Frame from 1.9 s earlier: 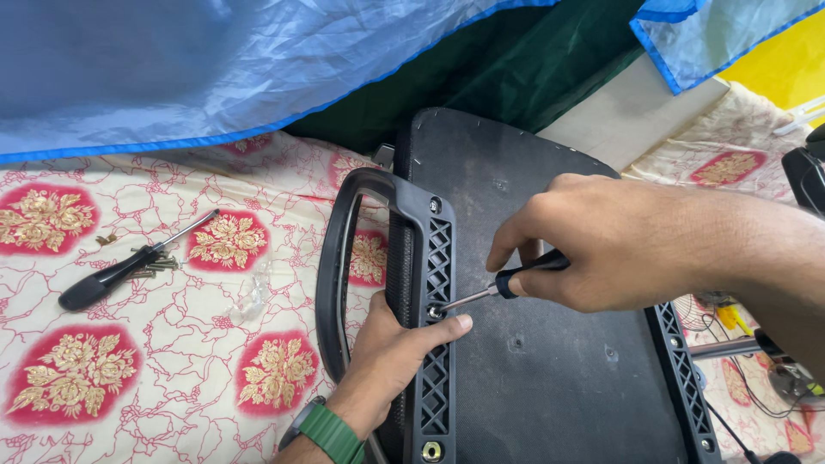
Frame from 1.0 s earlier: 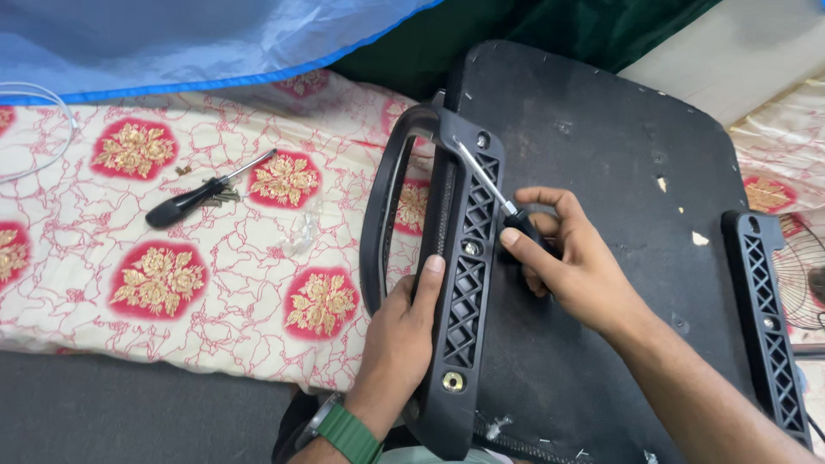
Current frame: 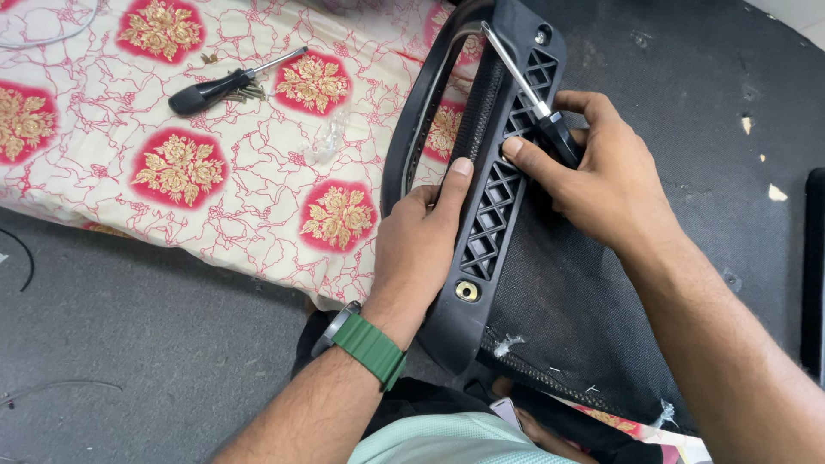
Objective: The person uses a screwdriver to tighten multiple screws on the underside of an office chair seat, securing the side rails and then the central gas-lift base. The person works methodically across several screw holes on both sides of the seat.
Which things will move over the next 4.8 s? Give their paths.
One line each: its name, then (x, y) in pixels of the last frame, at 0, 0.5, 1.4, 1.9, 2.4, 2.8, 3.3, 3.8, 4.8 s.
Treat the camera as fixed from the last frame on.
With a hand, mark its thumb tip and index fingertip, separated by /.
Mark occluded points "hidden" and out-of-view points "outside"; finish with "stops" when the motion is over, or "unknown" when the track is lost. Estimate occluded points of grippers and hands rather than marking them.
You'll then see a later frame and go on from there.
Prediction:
black-handled Phillips screwdriver: (550, 128) (542, 131) (551, 94) (554, 90) (557, 94) (554, 94) (542, 103) (520, 156) (551, 169)
small metal screw: hidden hidden hidden hidden hidden (260, 92) (333, 122) (479, 180) (499, 180)
left hand: (463, 166)/(450, 205) (491, 182)/(452, 210) (271, 115)/(256, 94) (265, 111)/(242, 106) (264, 103)/(242, 94) (258, 87)/(243, 83) (381, 136)/(375, 135) (487, 179)/(482, 119) (441, 211)/(442, 241)
right hand: (513, 150)/(567, 103) (515, 148)/(547, 111) (529, 100)/(530, 78) (529, 94)/(522, 81) (531, 97)/(524, 81) (528, 97)/(522, 81) (514, 115)/(511, 100) (486, 170)/(484, 183) (518, 181)/(511, 184)

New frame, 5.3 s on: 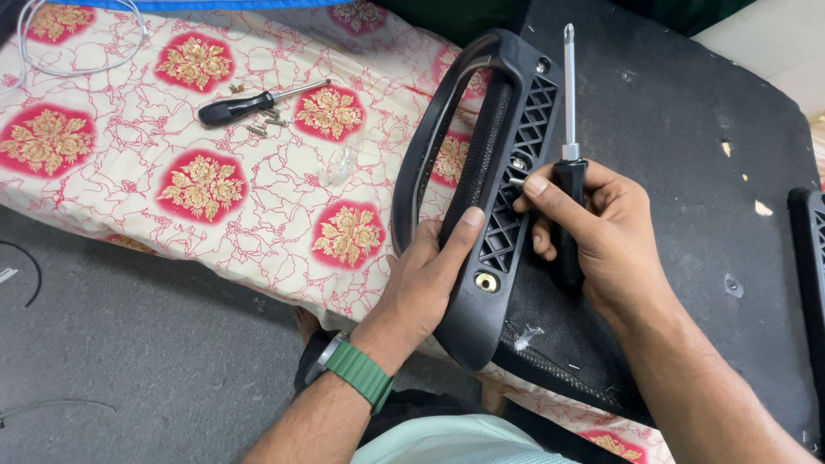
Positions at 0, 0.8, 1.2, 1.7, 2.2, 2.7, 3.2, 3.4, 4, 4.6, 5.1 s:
black-handled Phillips screwdriver: (570, 173) (557, 229) (540, 243) (532, 242) (527, 240) (556, 224) (674, 233) (675, 245) (645, 263) (632, 254) (628, 256)
small metal screw: (518, 182) (505, 265) (498, 283) (493, 281) (484, 278) (480, 290) (482, 286) (479, 286) (469, 296) (462, 297) (458, 292)
left hand: (472, 212)/(466, 241) (472, 210)/(466, 240) (475, 212)/(463, 241) (475, 212)/(465, 238) (472, 211)/(467, 237) (476, 257)/(472, 241) (473, 287)/(471, 230) (463, 269)/(474, 230) (478, 262)/(467, 240) (482, 275)/(460, 244) (476, 270)/(461, 247)
right hand: (535, 182)/(529, 186) (527, 266)/(515, 262) (517, 281)/(511, 278) (509, 281)/(505, 286) (487, 278)/(505, 277) (559, 285)/(529, 229) (730, 199)/(797, 134) (727, 228)/(803, 141) (683, 239)/(775, 130) (663, 228)/(767, 116) (668, 242)/(788, 103)

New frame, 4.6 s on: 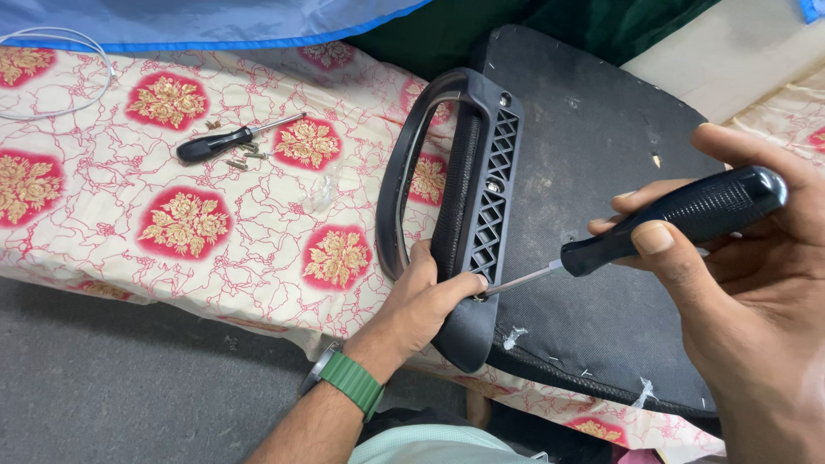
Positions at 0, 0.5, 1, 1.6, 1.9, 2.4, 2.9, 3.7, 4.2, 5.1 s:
black-handled Phillips screwdriver: (619, 242) (616, 244) (619, 241) (591, 246) (592, 240) (598, 258) (597, 266) (591, 247) (584, 256) (579, 234)
small metal screw: (482, 294) (478, 290) (477, 286) (487, 274) (489, 268) (508, 275) (508, 302) (505, 298) (473, 305) (471, 299)
left hand: (479, 277)/(450, 252) (474, 273)/(451, 255) (473, 271)/(452, 252) (477, 248)/(449, 255) (473, 240)/(443, 250) (476, 238)/(447, 250) (476, 238)/(446, 244) (479, 233)/(457, 241) (458, 228)/(449, 248) (469, 236)/(457, 247)
right hand: (641, 219)/(703, 133) (644, 230)/(715, 124) (659, 234)/(746, 105) (585, 251)/(663, 145) (667, 251)/(668, 135) (615, 288)/(642, 203) (625, 276)/(653, 211) (627, 241)/(633, 162) (624, 248)/(644, 204) (615, 263)/(588, 209)

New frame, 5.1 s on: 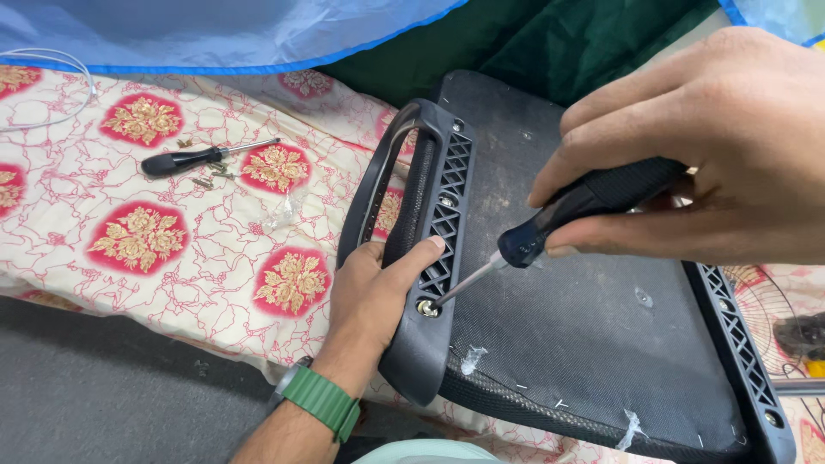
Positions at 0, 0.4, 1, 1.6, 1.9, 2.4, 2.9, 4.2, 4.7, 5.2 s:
black-handled Phillips screwdriver: (541, 231) (535, 238) (538, 252) (547, 240) (530, 255) (543, 244) (519, 282) (508, 304) (496, 306) (497, 299)
small metal screw: (428, 307) (428, 306) (429, 305) (427, 307) (421, 305) (427, 301) (415, 313) (412, 319) stops
left hand: (431, 244)/(422, 261) (435, 241)/(421, 260) (436, 237)/(417, 256) (442, 235)/(418, 261) (436, 232)/(422, 258) (438, 228)/(422, 258) (428, 231)/(405, 264) (424, 236)/(393, 274) stops
right hand: (581, 259)/(549, 204) (552, 256)/(532, 212) (612, 281)/(564, 231) (615, 259)/(556, 199) (599, 284)/(551, 234) (581, 278)/(544, 218) (620, 326)/(508, 281) (561, 320)/(507, 289) (597, 313)/(495, 271) (578, 307)/(540, 281)

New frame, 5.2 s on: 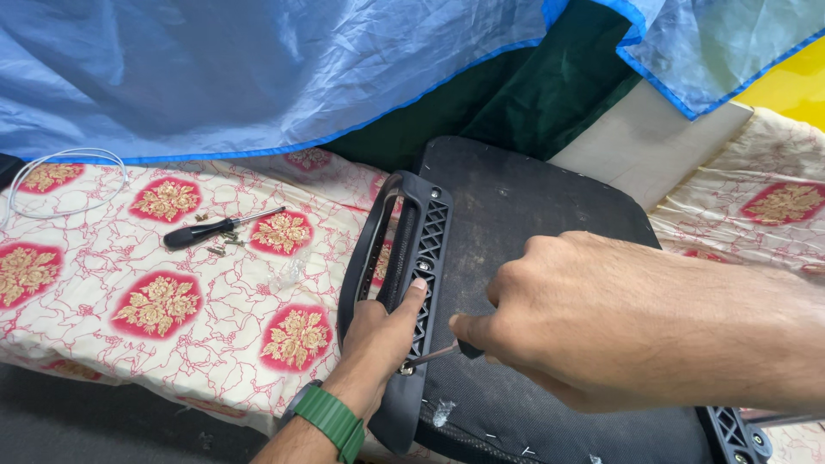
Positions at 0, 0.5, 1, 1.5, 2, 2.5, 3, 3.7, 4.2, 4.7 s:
black-handled Phillips screwdriver: (469, 347) (472, 341) (477, 337) (451, 360) (452, 354) (455, 350) (511, 324) (582, 243) (693, 260) (706, 295)
small metal screw: (406, 367) (403, 366) (406, 364) (398, 384) (397, 386) (397, 387) (393, 376) stops
left hand: (417, 285)/(393, 325) (415, 285)/(396, 324) (422, 283)/(401, 321) (423, 292)/(417, 335) (423, 290)/(402, 340) (425, 292)/(414, 349) (424, 284)/(404, 329) (397, 268)/(430, 300) (423, 271)/(419, 294) (378, 240)/(377, 277)
right hand: (538, 352)/(507, 328) (492, 356)/(505, 352) (516, 365)/(498, 333) (527, 396)/(453, 347) (513, 361)/(454, 347) (474, 363)/(494, 352) (536, 333)/(543, 323) (569, 257)/(577, 256) (657, 254)/(666, 277) (660, 286)/(689, 310)

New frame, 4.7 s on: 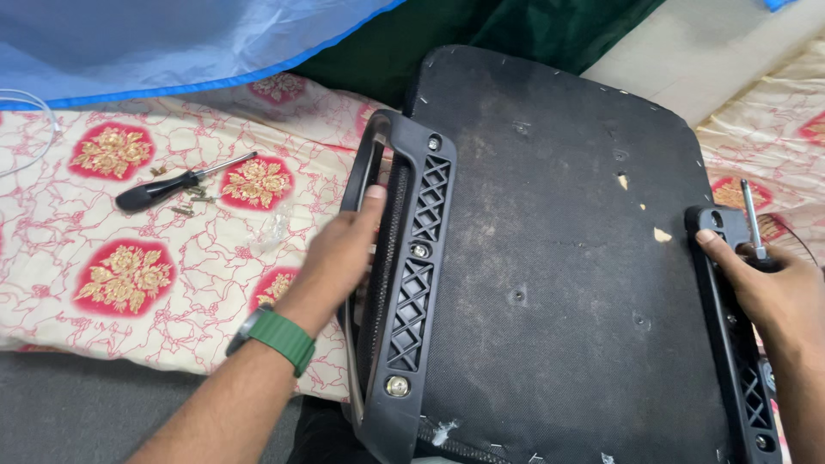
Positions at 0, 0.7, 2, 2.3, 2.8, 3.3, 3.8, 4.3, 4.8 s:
black-handled Phillips screwdriver: (761, 255) (758, 262) (737, 251) (742, 261) (734, 263) (713, 258) (712, 250) stops
black-handled screwdriver: (187, 179) (187, 179) (187, 179) (187, 179) (187, 179) (254, 198) (297, 210) (242, 203) (250, 211)
black office chair seat with armrests: (561, 255) (558, 270) (561, 261) (570, 266) (567, 262) (523, 263) (531, 260) stops
small clear plastic bag: (269, 235) (203, 112) (233, 169) stops
left hand: (375, 198)/(376, 237) (217, 152)/(222, 137) (436, 196)/(427, 223) (443, 199)/(430, 221) (446, 199)/(436, 209) (356, 172)/(357, 194) (294, 219)/(282, 201) (245, 210)/(227, 196) (330, 235)/(326, 221)
right hand: (707, 243)/(734, 268) (700, 247)/(733, 280) (700, 239)/(685, 269) (705, 243)/(686, 258) (697, 247)/(675, 275) (684, 246)/(657, 268) (683, 242)/(656, 264) stops

